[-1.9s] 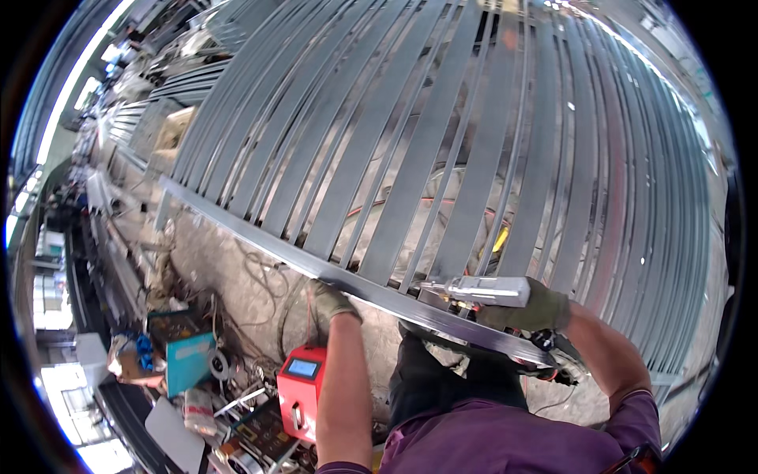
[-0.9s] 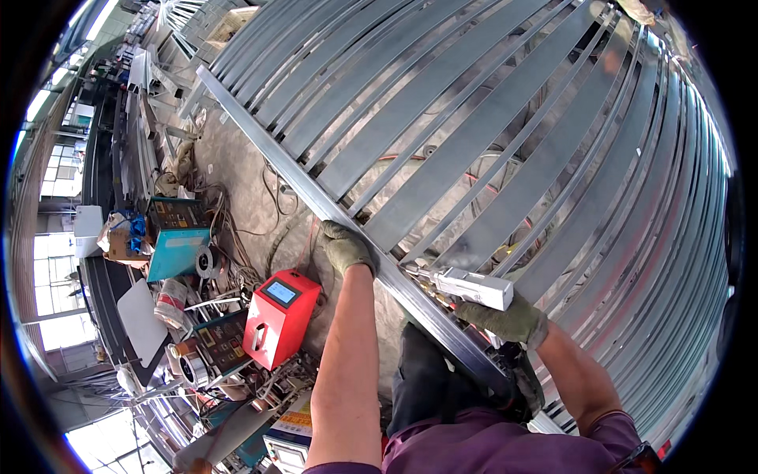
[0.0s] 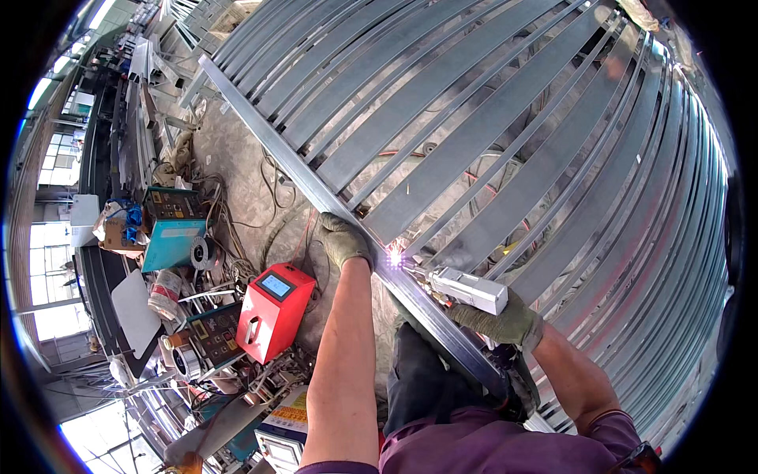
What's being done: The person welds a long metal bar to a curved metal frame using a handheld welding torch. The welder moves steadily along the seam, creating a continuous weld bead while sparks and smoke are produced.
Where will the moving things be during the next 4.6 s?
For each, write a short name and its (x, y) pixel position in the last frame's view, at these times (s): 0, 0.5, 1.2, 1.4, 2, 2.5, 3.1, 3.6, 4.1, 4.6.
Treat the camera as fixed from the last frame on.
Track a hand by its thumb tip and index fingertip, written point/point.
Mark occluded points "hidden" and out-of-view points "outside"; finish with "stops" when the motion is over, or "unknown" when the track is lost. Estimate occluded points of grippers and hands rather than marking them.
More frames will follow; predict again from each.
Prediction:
silver handheld welding torch: (467, 292) (466, 293) (470, 294) (473, 296) (481, 304) (477, 306) (479, 308) (482, 309) stops
right hand: (454, 319)/(452, 297) (454, 322)/(453, 297) (458, 320)/(455, 299) (460, 321)/(457, 299) (468, 330)/(464, 307) (467, 332)/(460, 308) (467, 336)/(462, 309) (469, 336)/(465, 312) (469, 337)/(466, 315) (472, 339)/(469, 318)

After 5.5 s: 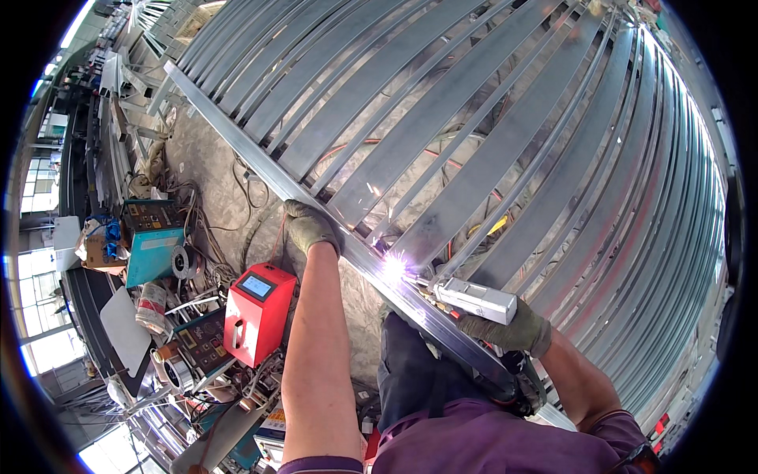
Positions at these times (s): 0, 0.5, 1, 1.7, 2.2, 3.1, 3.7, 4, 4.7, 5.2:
silver handheld welding torch: (474, 301) (479, 303) (480, 306) (484, 310) (486, 312) (496, 320) (481, 318) stops
right hand: (465, 330)/(458, 306) (467, 331)/(460, 307) (470, 334)/(464, 308) (472, 336)/(465, 310) (474, 337)/(468, 313) (485, 347)/(482, 327) (472, 345)/(469, 320) (467, 343)/(464, 319) stops

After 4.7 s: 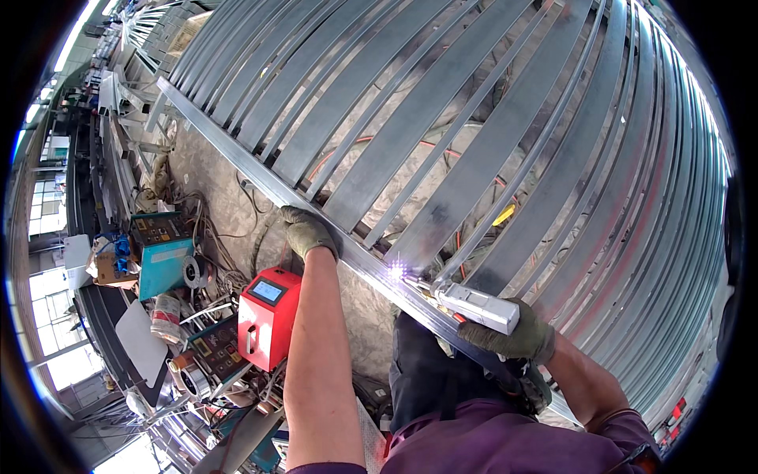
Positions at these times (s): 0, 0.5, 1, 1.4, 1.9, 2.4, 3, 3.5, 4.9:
silver handheld welding torch: (476, 308) (478, 309) (480, 312) (483, 313) (486, 316) (487, 317) (499, 315) (501, 324) (498, 326)
right hand: (466, 340)/(463, 313) (468, 339)/(467, 317) (469, 341)/(469, 322) (472, 344)/(469, 317) (475, 344)/(473, 320) (477, 345)/(475, 322) (489, 346)/(485, 322) (491, 352)/(487, 327) (490, 354)/(485, 329)

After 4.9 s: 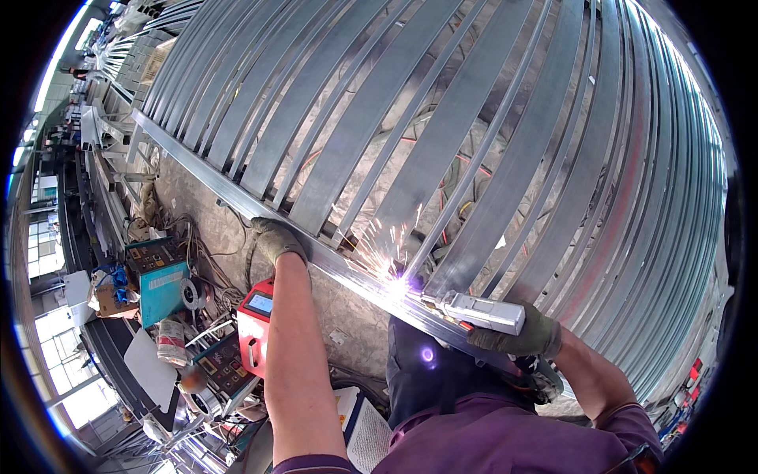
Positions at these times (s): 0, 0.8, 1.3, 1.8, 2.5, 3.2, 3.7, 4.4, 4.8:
silver handheld welding torch: (481, 313) (484, 317) (513, 321) (546, 349) (547, 342) (502, 296) (492, 301) (495, 305) (499, 304)
left hand: (255, 215)/(270, 217) (253, 216)/(270, 215) (259, 210)/(267, 207) (284, 205)/(273, 195) (344, 262)/(362, 255) (334, 272)/(346, 262) (335, 270)/(342, 262) (334, 272)/(349, 261) (337, 269)/(350, 267)
right hand: (474, 343)/(469, 317) (479, 345)/(473, 322) (498, 348)/(498, 328) (516, 372)/(516, 354) (533, 373)/(530, 339) (497, 328)/(482, 300) (490, 332)/(477, 310) stops

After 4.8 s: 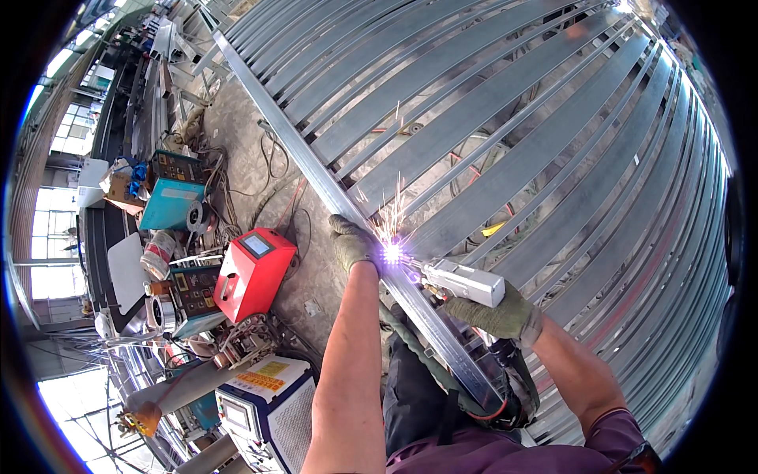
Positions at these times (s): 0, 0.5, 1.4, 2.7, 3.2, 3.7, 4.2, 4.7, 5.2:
silver handheld welding torch: (463, 283) (463, 286) (468, 289) (475, 296) (475, 300) (477, 303) (479, 306) (482, 309) (496, 317)
right hand: (449, 312)/(446, 288) (451, 315)/(448, 281) (455, 320)/(449, 295) (460, 324)/(455, 298) (461, 330)/(456, 303) (462, 333)/(458, 305) (465, 337)/(459, 308) (467, 340)/(462, 311) (482, 347)/(477, 326)

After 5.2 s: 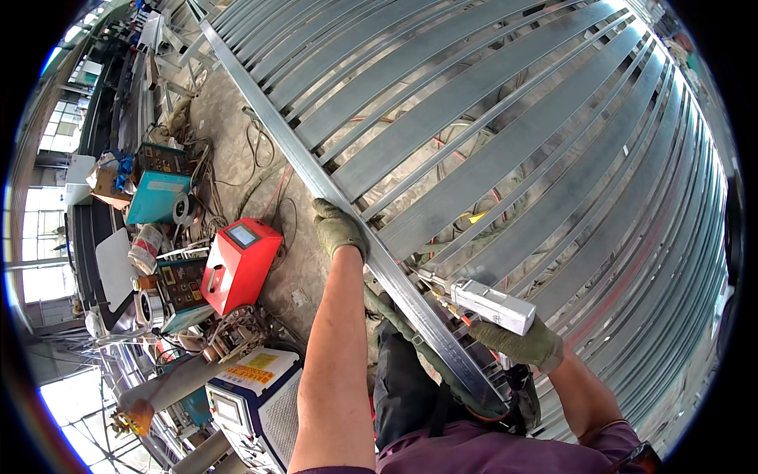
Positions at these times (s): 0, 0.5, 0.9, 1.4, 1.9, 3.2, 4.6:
silver handheld welding torch: (490, 306) (487, 317) (484, 318) (486, 319) (488, 321) (497, 328) (496, 339)
right hand: (476, 336)/(471, 315) (472, 344)/(468, 320) (470, 345)/(468, 323) (470, 346)/(467, 323) (472, 347)/(469, 326) (482, 358)/(481, 335) (481, 367)/(479, 344)

